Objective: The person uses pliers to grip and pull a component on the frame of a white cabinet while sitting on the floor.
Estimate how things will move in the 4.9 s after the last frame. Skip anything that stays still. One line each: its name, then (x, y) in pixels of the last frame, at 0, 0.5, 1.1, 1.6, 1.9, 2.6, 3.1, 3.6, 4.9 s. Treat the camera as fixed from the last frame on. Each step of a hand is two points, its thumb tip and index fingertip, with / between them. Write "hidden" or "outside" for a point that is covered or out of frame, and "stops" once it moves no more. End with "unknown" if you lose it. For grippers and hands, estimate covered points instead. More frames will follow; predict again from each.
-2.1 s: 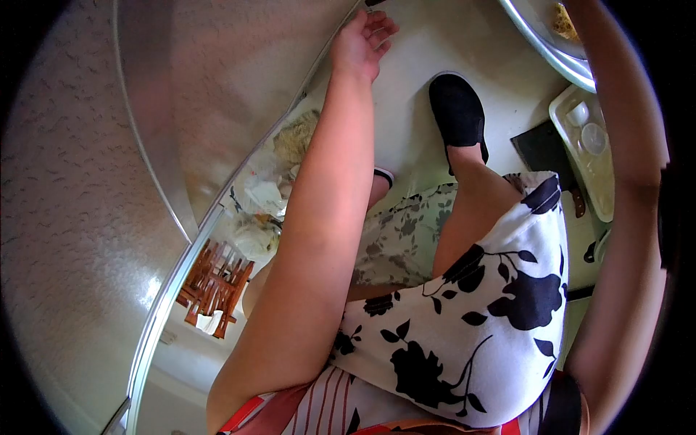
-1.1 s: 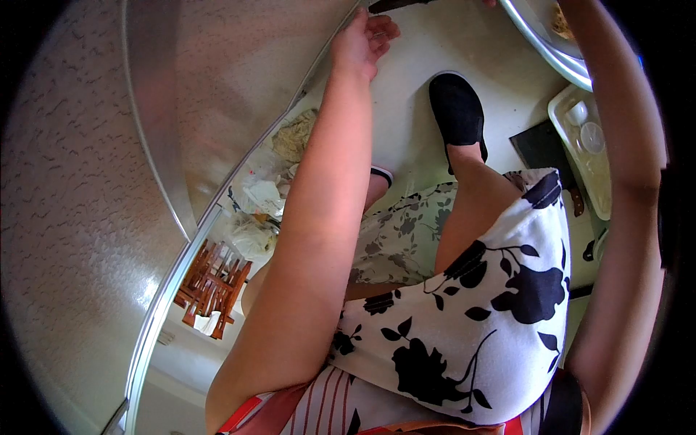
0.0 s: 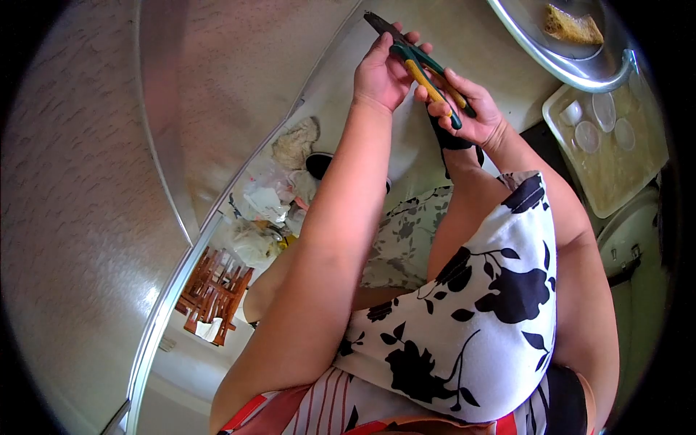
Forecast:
green and yellow pliers: (411, 57) (411, 57) (408, 57) (418, 36) (418, 41) (414, 63) (402, 55) (411, 40) (406, 64)
left hand: (382, 35)/(398, 28) (392, 34)/(394, 35) (377, 35)/(395, 29) (391, 25)/(401, 24) (389, 32)/(402, 25) (406, 38)/(402, 38) (368, 33)/(390, 23) (390, 28)/(396, 24) (349, 22)/(353, 16)
right hand: (450, 70)/(416, 73) (418, 94)/(424, 87) (447, 70)/(412, 85) (455, 63)/(451, 44) (449, 69)/(444, 64) (420, 103)/(428, 71) (436, 68)/(396, 75) (433, 86)/(449, 47) (444, 90)/(410, 89)

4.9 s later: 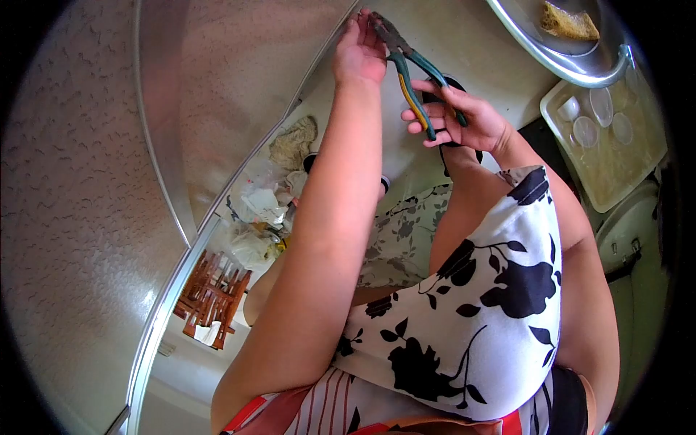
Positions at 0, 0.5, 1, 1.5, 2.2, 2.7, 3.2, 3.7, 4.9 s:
green and yellow pliers: (407, 61) (437, 49) (417, 42) (416, 34) (411, 50) (407, 56) (407, 48) (410, 49) (403, 52)
left hand: (349, 21)/(353, 15) (357, 20)/(357, 16) (350, 22)/(358, 16) (346, 21)/(359, 13) (346, 24)/(361, 17) (363, 24)/(377, 18) (370, 20)/(372, 18) (368, 26)/(392, 18) (369, 32)/(389, 23)
right hand: (444, 86)/(411, 86) (460, 93)/(447, 73) (447, 78)/(438, 52) (447, 71)/(435, 45) (436, 77)/(427, 81) (448, 71)/(425, 79) (425, 82)/(426, 74) (449, 64)/(420, 76) (438, 73)/(415, 86)

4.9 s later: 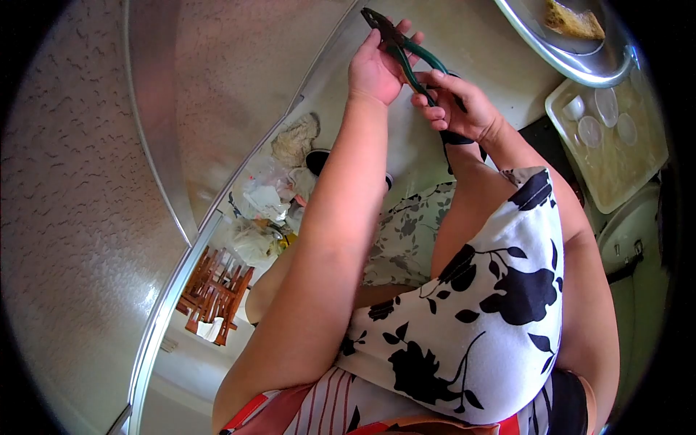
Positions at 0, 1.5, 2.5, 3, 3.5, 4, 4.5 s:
right hand: (438, 70)/(414, 82) (433, 77)/(425, 47) (424, 74)/(424, 54) (421, 73)/(426, 59) (430, 65)/(414, 70) (436, 61)/(417, 74) (413, 86)/(435, 80)

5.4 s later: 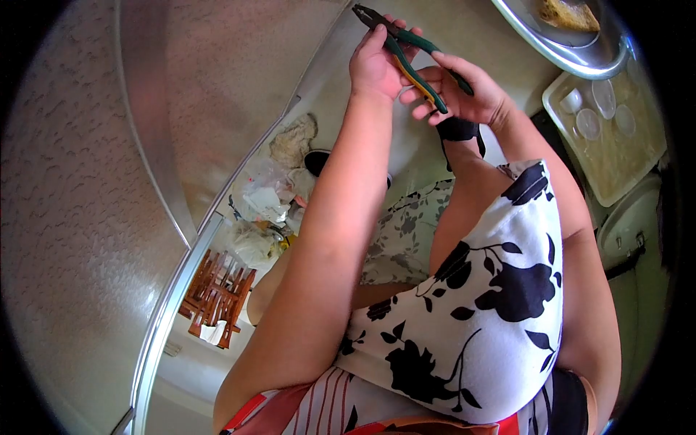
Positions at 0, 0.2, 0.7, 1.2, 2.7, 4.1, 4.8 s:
green and yellow pliers: (402, 45) (398, 39) (400, 44) (399, 44) (448, 45) (387, 22) (403, 20)
left hand: (374, 26)/(387, 20) (376, 24)/(388, 20) (365, 28)/(379, 23) (344, 23)/(350, 9) (350, 11)/(347, 8) (339, 26)/(343, 14) (336, 22)/(344, 8)
right hand: (434, 57)/(406, 82) (426, 93)/(440, 44) (420, 87)/(427, 63) (425, 80)/(399, 76) (476, 82)/(442, 79) (390, 56)/(389, 61) (406, 51)/(408, 57)

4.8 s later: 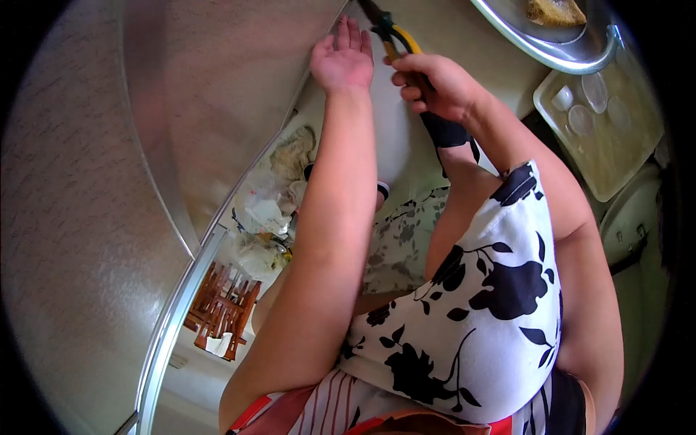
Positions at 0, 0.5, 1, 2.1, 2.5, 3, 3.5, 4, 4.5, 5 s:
green and yellow pliers: (390, 34) (429, 31) (448, 42) (433, 50) (432, 94) stops
left hand: (328, 38)/(335, 23) (329, 46)/(334, 37) (306, 128)/(307, 122) (298, 170)/(297, 148) (203, 309)/(190, 292) (192, 310)/(187, 303) (194, 320)/(189, 310) (194, 324)/(189, 313) (198, 326)/(192, 315) (198, 332)/(192, 322)
right hand: (395, 63)/(397, 69) (429, 76)/(424, 61) (470, 75)/(469, 44) (449, 76)/(455, 49) (387, 43)/(380, 37) (324, 28)/(315, 32) (336, 29)/(330, 33) (326, 31)/(322, 35) (328, 41)/(324, 41) (331, 34)/(328, 37)

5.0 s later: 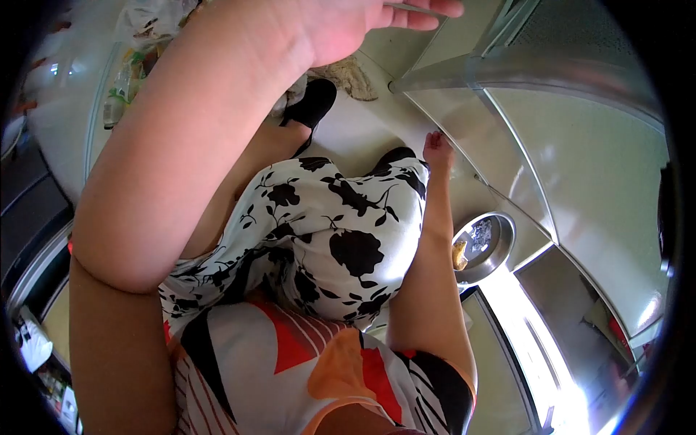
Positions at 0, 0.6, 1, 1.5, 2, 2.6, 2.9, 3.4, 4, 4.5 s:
thin metal strip: hidden hidden hidden hidden hidden (295, 369) (226, 367) (251, 368) (268, 419) (283, 430)
left hand: outside (513, 14)/(509, 1) unknown
right hand: (444, 135)/(442, 132) (471, 161)/(470, 156) unknown

